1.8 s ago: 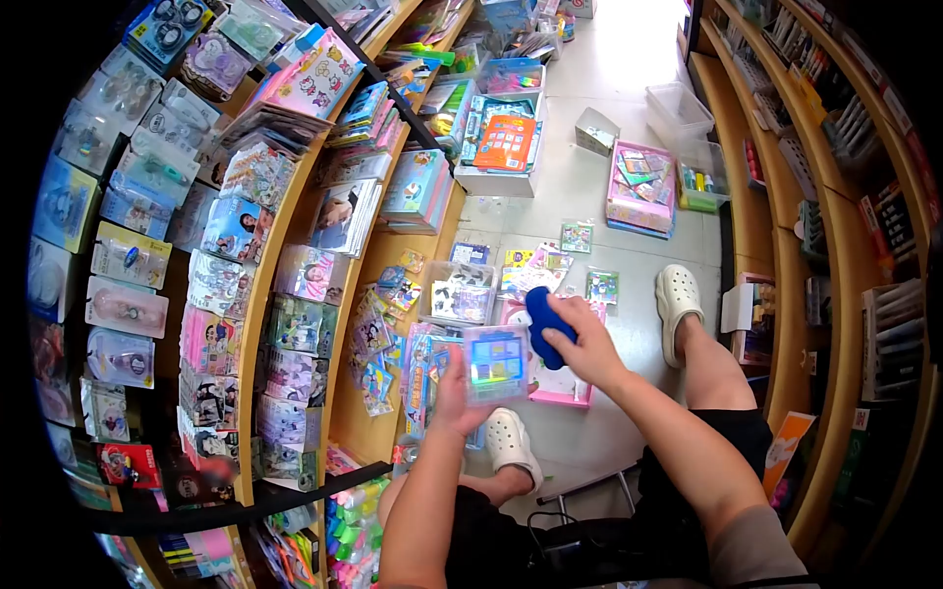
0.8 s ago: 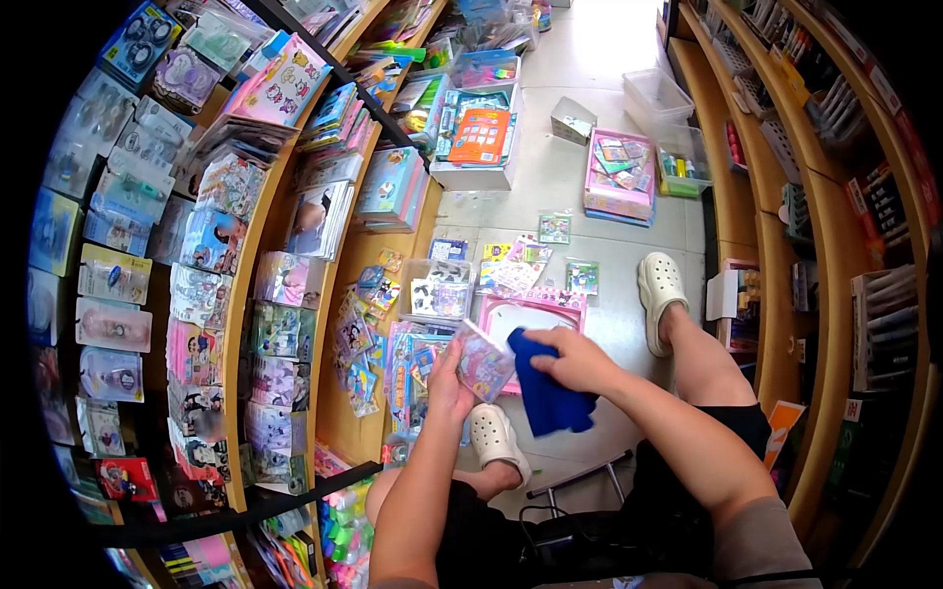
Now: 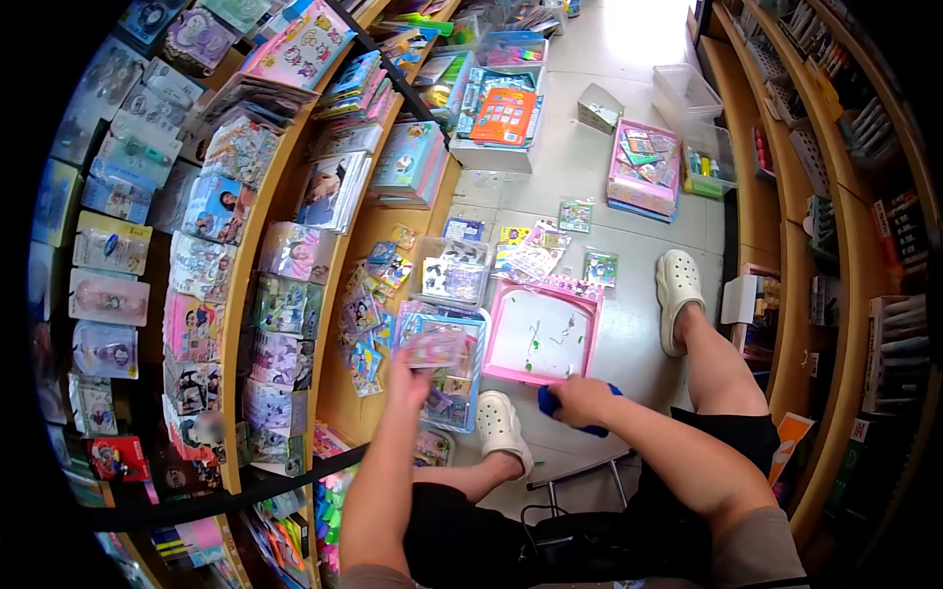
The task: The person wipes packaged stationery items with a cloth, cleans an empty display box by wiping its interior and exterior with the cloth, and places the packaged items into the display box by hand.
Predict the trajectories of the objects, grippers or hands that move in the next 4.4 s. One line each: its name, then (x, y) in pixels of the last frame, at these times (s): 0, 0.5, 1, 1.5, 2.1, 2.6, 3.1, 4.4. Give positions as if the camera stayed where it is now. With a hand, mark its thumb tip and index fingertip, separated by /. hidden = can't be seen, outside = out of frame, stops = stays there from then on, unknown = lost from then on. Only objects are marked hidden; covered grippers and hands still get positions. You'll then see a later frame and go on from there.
blue cleaning cloth: (575, 406) (582, 397) (589, 404) (601, 374) (661, 329) (677, 309) (663, 247) (533, 277)
green cartoon card packet: (600, 267) (600, 267) (600, 267) (600, 267) (600, 267) (601, 262) (597, 250) (530, 330)
left hand: (406, 344)/(415, 336) (444, 334)/(448, 340) (512, 359)/(504, 353) (540, 339)/(533, 339) (619, 281)/(605, 266) (613, 273)/(595, 253) (585, 254)/(606, 233) (503, 278)/(528, 282)
right hand: (560, 413)/(556, 395) (570, 414)/(559, 401) (569, 433)/(561, 425) (582, 407)/(574, 403) (638, 358)/(631, 355) (659, 333)/(648, 329) (639, 271)/(635, 243) (527, 305)/(519, 276)

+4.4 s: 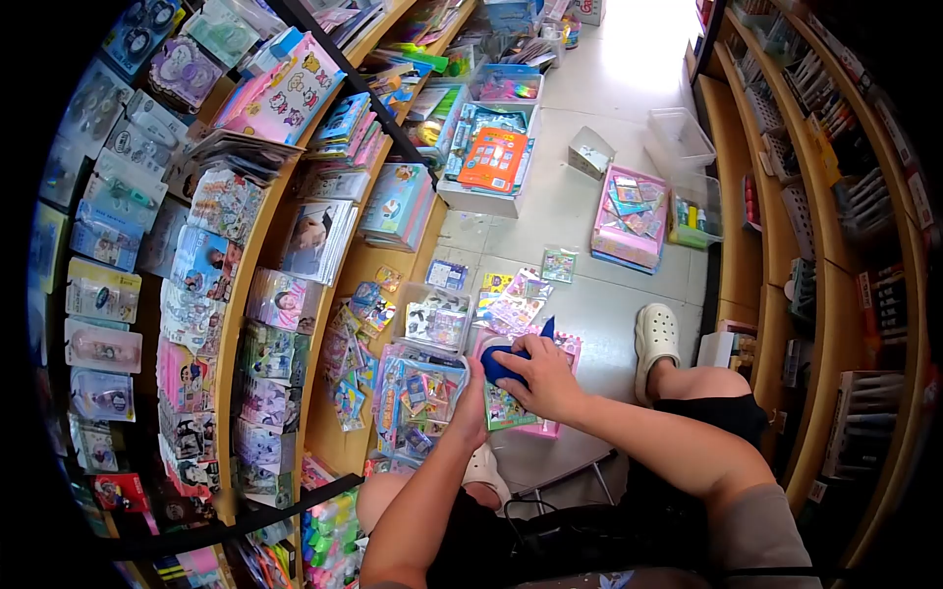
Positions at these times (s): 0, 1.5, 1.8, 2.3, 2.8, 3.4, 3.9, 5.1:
blue cleaning cloth: (511, 358) (514, 360) (569, 390) (570, 431) (570, 420) (568, 403) (562, 404) (569, 415)
green cartoon card packet: (507, 402) (523, 426) (539, 428) (494, 394) (501, 404) stops
left hand: (483, 358)/(507, 358) (527, 405)/(528, 385) (551, 426)/(554, 388) (486, 374)/(494, 351) (482, 367)/(490, 360) (496, 379)/(498, 370) (497, 381)/(494, 365) (492, 379)/(488, 362)
right hand: (505, 384)/(498, 357) (516, 399)/(498, 382) (544, 371)/(540, 355) (522, 394)/(524, 394) (523, 397)/(517, 380) (525, 384)/(524, 374) (523, 385)/(520, 369) (523, 385)/(531, 386)

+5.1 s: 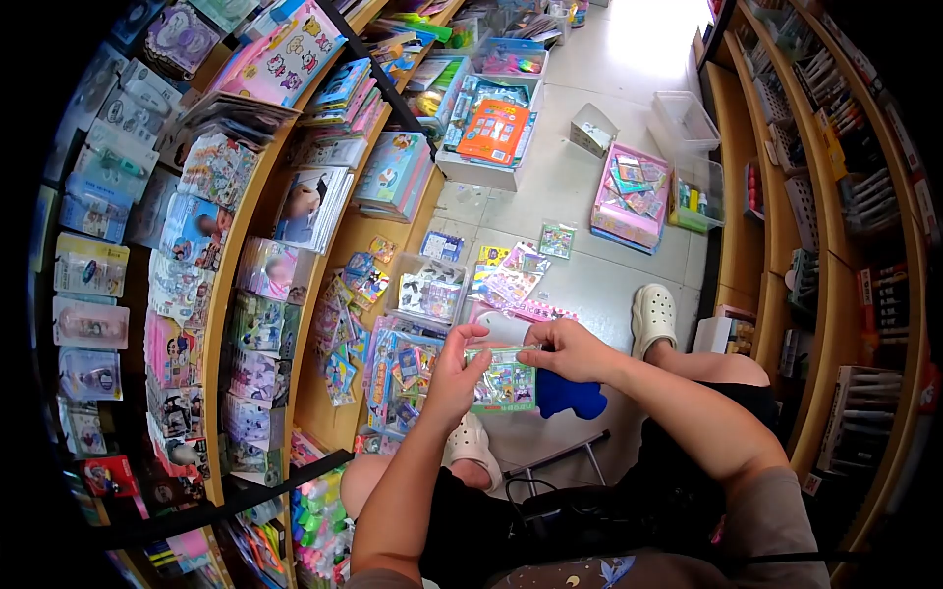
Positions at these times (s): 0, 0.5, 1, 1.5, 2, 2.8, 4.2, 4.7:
blue cleaning cloth: (569, 392) (567, 382) (564, 378) (567, 384) (568, 378) (568, 375) (571, 352) (547, 358)
green cartoon card packet: (502, 378) (503, 367) (501, 360) (511, 365) (501, 358) (499, 352) (483, 318) (352, 361)
left hand: (490, 352)/(486, 334) (467, 338)/(471, 334) (493, 335)/(492, 332) (504, 342)/(503, 339) (466, 330)/(482, 327) (476, 337)/(480, 318) (471, 342)/(460, 323) (356, 365)/(357, 363)
right hand: (522, 359)/(530, 360) (527, 346)/(528, 347) (529, 342)/(527, 340) (526, 344)/(538, 345) (531, 333)/(533, 337) (532, 331)/(527, 331) (558, 309)/(573, 304) (528, 327)/(540, 318)

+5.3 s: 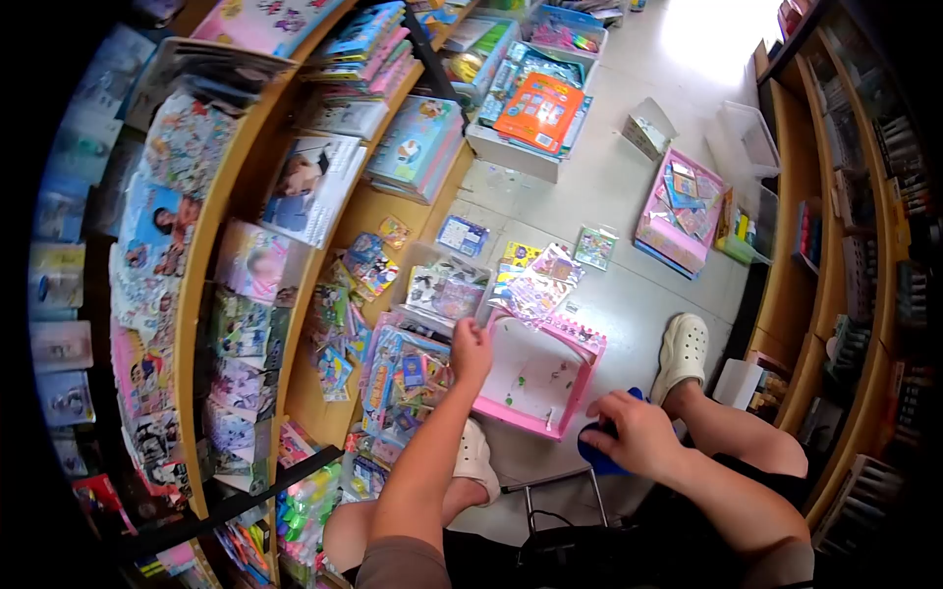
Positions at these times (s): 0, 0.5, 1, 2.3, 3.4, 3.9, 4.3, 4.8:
blue cleaning cloth: (609, 439) (690, 392) (703, 356) (628, 377) (577, 449) (604, 448) (610, 433) (625, 430)
green cartoon card packet: (595, 247) (595, 247) (602, 244) (593, 437) (467, 363) (441, 319) (425, 290) (426, 295)
left hand: (483, 331)/(473, 324) (581, 289)/(567, 268) (615, 266)/(600, 240) (579, 437)/(596, 401) (443, 347)/(469, 340) (405, 272)/(362, 272) (550, 295)/(539, 272) (439, 316)/(411, 283)
right hand: (589, 439)/(597, 419) (655, 429)/(660, 403) (682, 399)/(683, 369) (630, 343)/(632, 332) (555, 454)/(556, 425) (583, 465)/(580, 438) (596, 460)/(593, 431) (614, 457)/(612, 425)

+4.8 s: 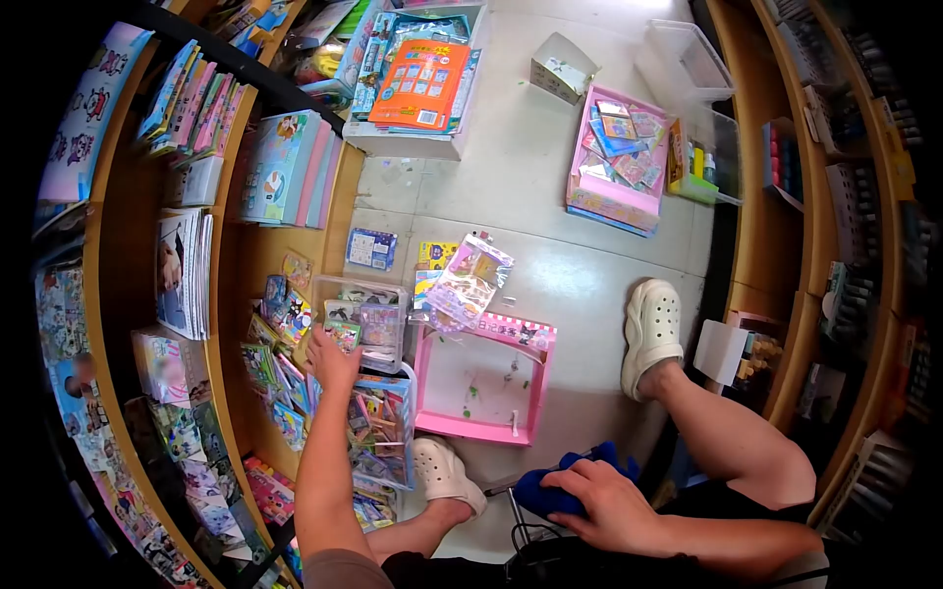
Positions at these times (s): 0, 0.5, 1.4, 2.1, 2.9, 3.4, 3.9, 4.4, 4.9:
blue cleaning cloth: (567, 484) (567, 479) (560, 480) (565, 459) (542, 530) (524, 547) (544, 523) (557, 483) (583, 456)
green cartoon card packet: (342, 333) (294, 324) (295, 312) stops
small clear packet: hidden hidden (507, 296) (500, 308) (513, 508) (393, 445) hidden hidden hidden
pink sticker pack with bead handle: (469, 280) (469, 280) (469, 280) (469, 280) (469, 280) (469, 280) (469, 280) (474, 278) (484, 398)
left hand: (361, 352)/(321, 326) (316, 339)/(273, 325) (486, 303)/(468, 267) (509, 320)/(501, 308) (489, 498)/(494, 487) (384, 450)/(381, 444) (470, 357)/(454, 340) (492, 308)/(455, 271) (439, 407)/(496, 366)
right hand: (557, 517)/(550, 482) (556, 512)/(549, 478) (551, 512)/(544, 478) (565, 478)/(568, 442) (517, 499)/(504, 477) (504, 536)/(485, 516) (526, 516)/(520, 491) (548, 491)/(545, 461) (573, 453)/(581, 417)

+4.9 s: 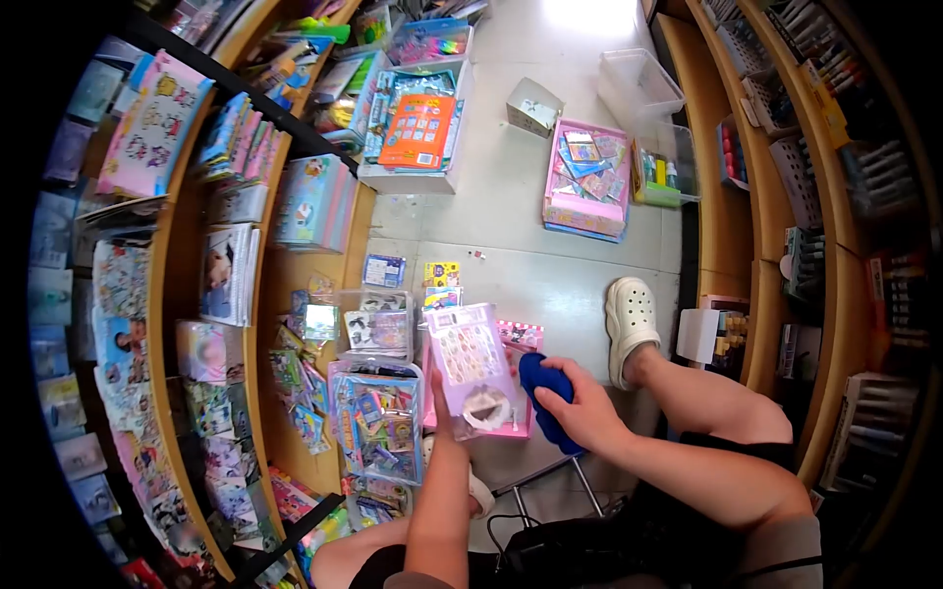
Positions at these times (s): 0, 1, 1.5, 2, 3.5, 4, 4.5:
blue cleaning cloth: (550, 399) (515, 471) (484, 509) (564, 476) (536, 489) (554, 457) (525, 426)
pink sticker pack with bead handle: (473, 368) (497, 448) (479, 515) (374, 575) hidden hidden hidden
left hand: (433, 364)/(480, 339) (477, 468)/(478, 438) (436, 545)/(464, 513) outside/(346, 585) (386, 565)/(387, 562) (317, 528)/(326, 517) (462, 346)/(442, 320)
right hand: (539, 393)/(546, 367) (504, 485)/(483, 454) (494, 519)/(476, 504) (545, 462)/(538, 443) (510, 473)/(512, 450) (522, 454)/(523, 425) (503, 444)/(500, 422)

